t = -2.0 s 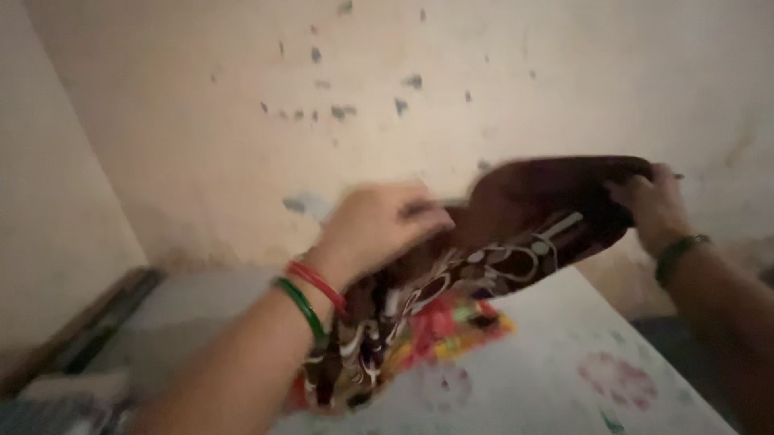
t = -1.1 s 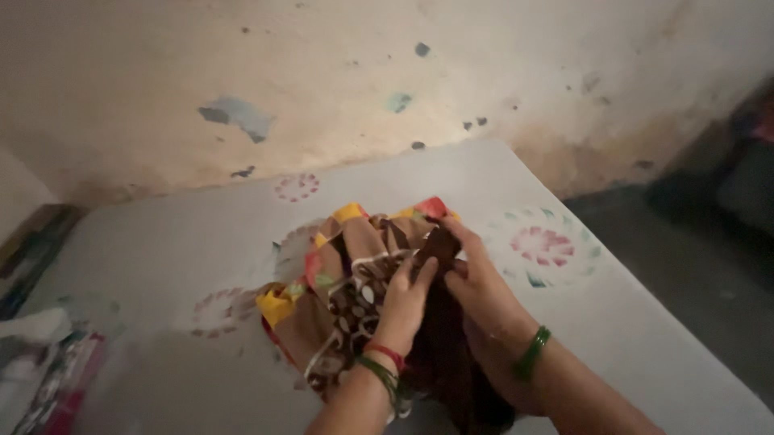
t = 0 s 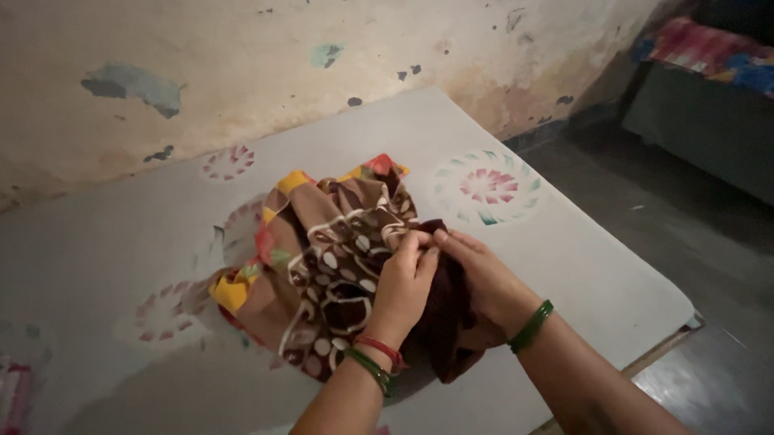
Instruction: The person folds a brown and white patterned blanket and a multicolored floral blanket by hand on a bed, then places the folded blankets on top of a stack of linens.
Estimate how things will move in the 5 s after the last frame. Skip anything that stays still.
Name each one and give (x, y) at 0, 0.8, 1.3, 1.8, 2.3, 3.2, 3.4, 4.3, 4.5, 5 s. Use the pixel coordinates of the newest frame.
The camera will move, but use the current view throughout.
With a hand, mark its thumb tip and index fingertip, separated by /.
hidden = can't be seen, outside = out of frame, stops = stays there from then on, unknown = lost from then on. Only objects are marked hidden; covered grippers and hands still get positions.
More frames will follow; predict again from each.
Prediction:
brown patterned blanket with floral print: (345, 272) (342, 276) (344, 269) (374, 254) (367, 258) (434, 283) (412, 235) (383, 258) (386, 253) (426, 258)
left hand: (434, 248)/(431, 239) (409, 236)/(403, 227) (425, 232)/(411, 232) (457, 255)/(479, 247) (502, 262)/(516, 259) (405, 217)/(404, 215) (297, 126)/(302, 110) (426, 274)/(430, 259) (448, 276)/(449, 260) (428, 249)/(406, 211)
right hand: (437, 237)/(418, 237) (432, 274)/(426, 262) (436, 280)/(426, 258) (538, 280)/(517, 260) (573, 265)/(555, 243) (677, 250)/(657, 229) (612, 219)/(602, 196) (562, 171)/(554, 153) (573, 177)/(564, 156) (593, 192)/(584, 169)

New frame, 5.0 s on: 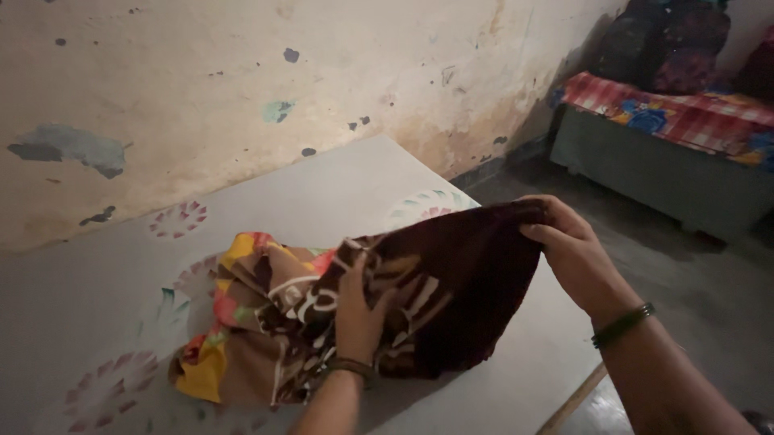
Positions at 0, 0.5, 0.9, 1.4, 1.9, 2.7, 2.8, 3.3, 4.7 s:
brown patterned blanket with floral print: (387, 302) (381, 307) (365, 305) (354, 311) (331, 320) (366, 349) (372, 349) (345, 316) (352, 315)
left hand: (388, 293)/(363, 257) (370, 282)/(363, 279) (337, 265)/(333, 260) (319, 286)/(321, 278) (384, 302)/(372, 282) (393, 328)/(396, 322) (410, 326)/(410, 322) (439, 324)/(437, 321) (424, 341)/(391, 303)
right hand: (526, 227)/(516, 206) (537, 222)/(527, 203) (517, 223)/(508, 204) (494, 216)/(488, 199) (490, 206)/(483, 189) (552, 320)/(526, 311) (568, 333)/(543, 324) (589, 314)/(566, 298) (532, 215)/(525, 198)

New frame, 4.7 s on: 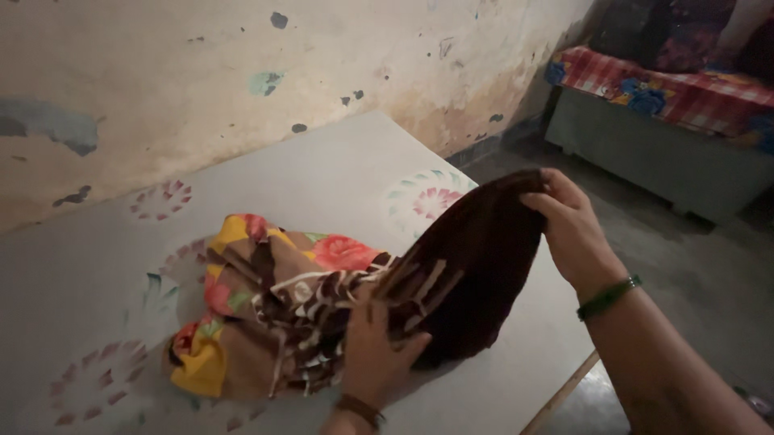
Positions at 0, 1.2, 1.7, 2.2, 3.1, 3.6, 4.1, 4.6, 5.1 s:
brown patterned blanket with floral print: (345, 302) (338, 243) (355, 263) (298, 233) (205, 243) (212, 219) (217, 212) (252, 209) (224, 221)
left hand: (419, 326)/(384, 289) (268, 140)/(258, 119) (386, 150)/(362, 97) (287, 83)/(277, 51) outside outside outside outside outside
right hand: (527, 195)/(519, 178) (508, 98)/(505, 73) (381, 116)/(387, 99) (355, 152)/(359, 133) (397, 253)/(391, 245) (426, 218)/(423, 207) (419, 228)/(410, 215) (388, 237)/(380, 224) (419, 250)/(408, 237)

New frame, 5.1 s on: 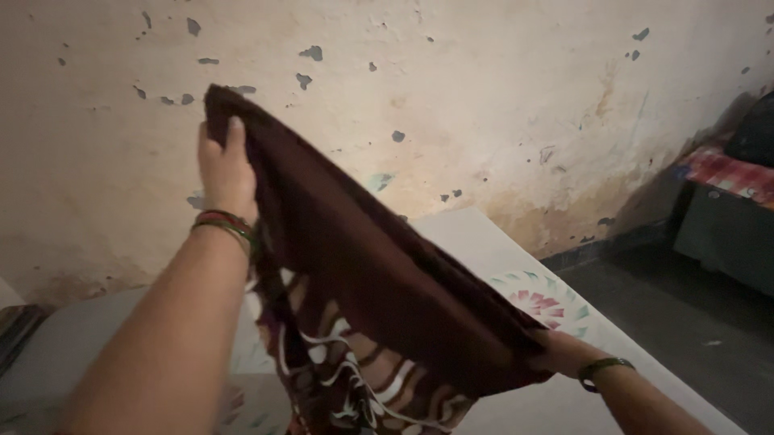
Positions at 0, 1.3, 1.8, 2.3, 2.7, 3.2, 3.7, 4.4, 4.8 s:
brown patterned blanket with floral print: (357, 296) (443, 334) (497, 401) (506, 418) (500, 420) (490, 416) (468, 392) (455, 366) (462, 374)
left hand: (237, 119)/(233, 110) (458, 223)/(455, 201) (573, 299)/(577, 283) (556, 365)/(570, 360) (572, 400)/(592, 381) (559, 388)/(564, 374) (443, 300)/(442, 301) (458, 417)/(433, 380) (450, 403)/(427, 365)
right hand: (531, 358)/(519, 339) (635, 303)/(636, 292) (577, 304)/(559, 257) (667, 377)/(643, 348) (704, 401)/(678, 363) (686, 378)/(667, 344) (673, 371)/(663, 343) (538, 263)/(549, 252) (554, 266)/(563, 253)

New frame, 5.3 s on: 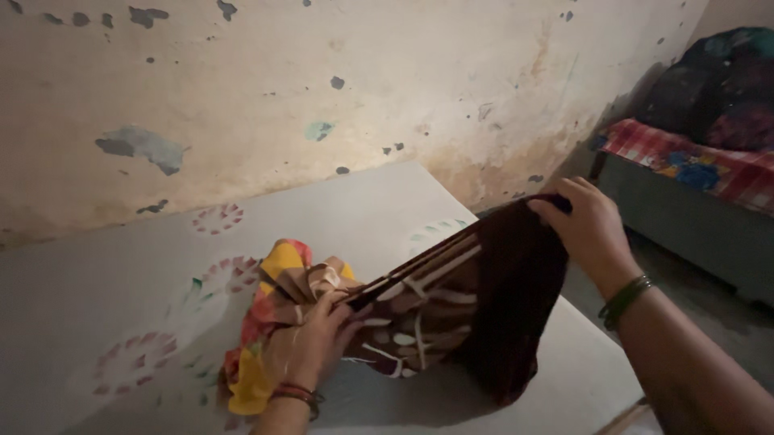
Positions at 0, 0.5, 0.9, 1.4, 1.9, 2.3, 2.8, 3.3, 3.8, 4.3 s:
brown patterned blanket with floral print: (405, 314) (404, 327) (381, 323) (422, 343) (407, 322) (379, 313) (346, 249) (318, 211) (353, 206) (382, 221)
left hand: (357, 324)/(351, 309) (395, 282)/(397, 279) (449, 292)/(443, 280) (421, 306)/(426, 303) (313, 246)/(312, 243) (249, 344)/(244, 329) (267, 339)/(289, 294) (342, 258)/(299, 258) (299, 235)/(280, 224) (288, 249)/(288, 238)
right hand: (533, 205)/(543, 195) (462, 277)/(464, 225) (454, 302)/(448, 284) (495, 296)/(486, 283) (499, 290)/(493, 275) (421, 245)/(417, 230) (342, 115)/(350, 105) (291, 52)/(308, 45) (379, 25)/(393, 27) (391, 53)/(405, 57)

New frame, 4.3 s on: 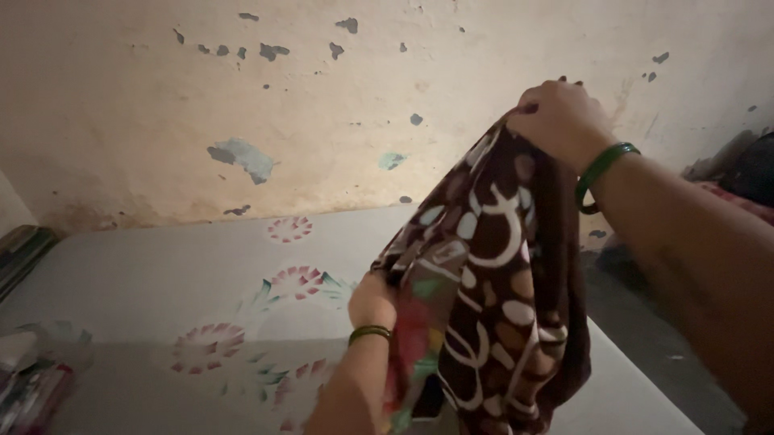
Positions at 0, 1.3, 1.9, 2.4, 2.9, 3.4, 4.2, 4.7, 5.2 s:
brown patterned blanket with floral print: (484, 266) (500, 285) (503, 289) (510, 290) (509, 294) (528, 303) (502, 271) (475, 289) (399, 278)
left hand: (386, 283)/(385, 273) (475, 342)/(457, 332) (514, 354)/(471, 322) (515, 336)/(457, 302) (461, 323)/(450, 318) (470, 373)/(478, 360) (451, 313)/(439, 289) (352, 228)/(344, 220) (192, 180)/(193, 176)
right hand: (514, 118)/(523, 122) (539, 142)/(549, 138) (544, 144)/(554, 145) (556, 143)/(565, 139) (561, 149)/(571, 145) (547, 151)/(556, 148) (551, 123)/(565, 128) (583, 158)/(590, 150) (649, 187)/(641, 180)

